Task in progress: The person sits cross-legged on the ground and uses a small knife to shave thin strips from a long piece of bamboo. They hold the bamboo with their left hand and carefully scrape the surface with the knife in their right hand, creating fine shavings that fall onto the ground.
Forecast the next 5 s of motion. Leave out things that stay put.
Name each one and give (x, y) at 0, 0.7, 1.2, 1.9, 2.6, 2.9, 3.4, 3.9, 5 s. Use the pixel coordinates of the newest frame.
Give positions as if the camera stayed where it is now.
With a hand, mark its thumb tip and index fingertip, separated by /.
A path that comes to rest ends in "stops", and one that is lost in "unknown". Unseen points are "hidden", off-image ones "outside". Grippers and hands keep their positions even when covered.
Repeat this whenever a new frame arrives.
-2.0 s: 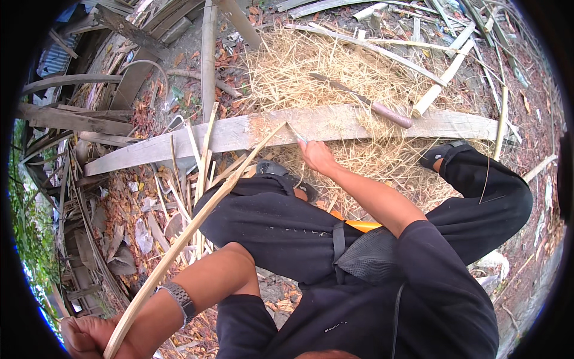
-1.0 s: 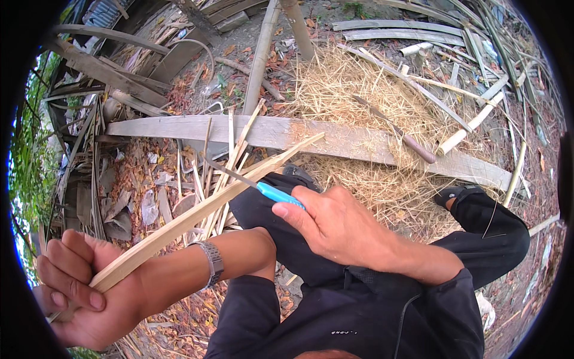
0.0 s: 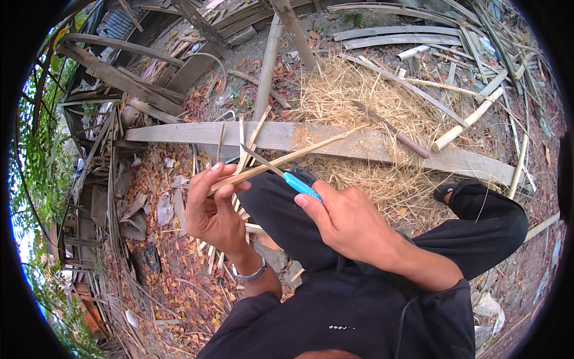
long thin bamboo strip: (285, 159) (316, 146) (331, 144) (326, 148) (326, 145) (324, 146) (321, 142) (303, 142) (244, 111)
small blue-handled knife: (286, 177) (349, 151) (370, 151) (334, 156) (331, 154) (332, 159) (343, 153) (336, 144) (333, 120)
left hand: (228, 181)/(215, 168) (260, 172)/(250, 162) (264, 170)/(257, 159) (273, 185)/(260, 175) (276, 181)/(265, 171) (277, 184)/(265, 174) (253, 176)/(246, 166) (229, 164)/(231, 160) (72, 123)/(81, 95)
right hand: (301, 201)/(323, 209) (346, 158)/(357, 177) (368, 154)/(373, 173) (344, 164)/(354, 189) (345, 166)/(353, 189) (334, 170)/(345, 193) (347, 159)/(353, 181) (345, 151)/(353, 169) (344, 132)/(344, 160)

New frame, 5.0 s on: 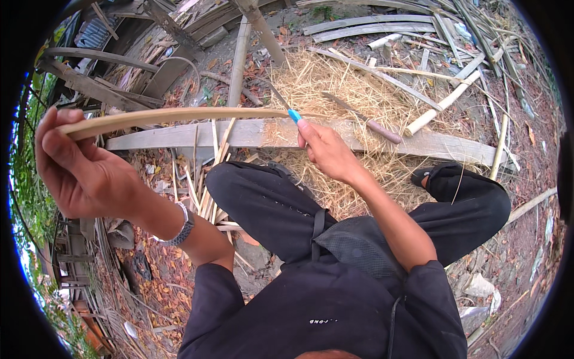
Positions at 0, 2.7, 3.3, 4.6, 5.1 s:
long thin bamboo strip: (193, 113) (205, 118) (199, 132) (220, 154) (218, 160)
small blue-handled knife: (291, 112) (288, 121) (305, 125) (297, 134) (319, 137)
right hand: (302, 123)/(306, 150) (297, 142)/(303, 157) (306, 138)/(317, 155) (309, 144)/(318, 166) (318, 142)/(327, 163)

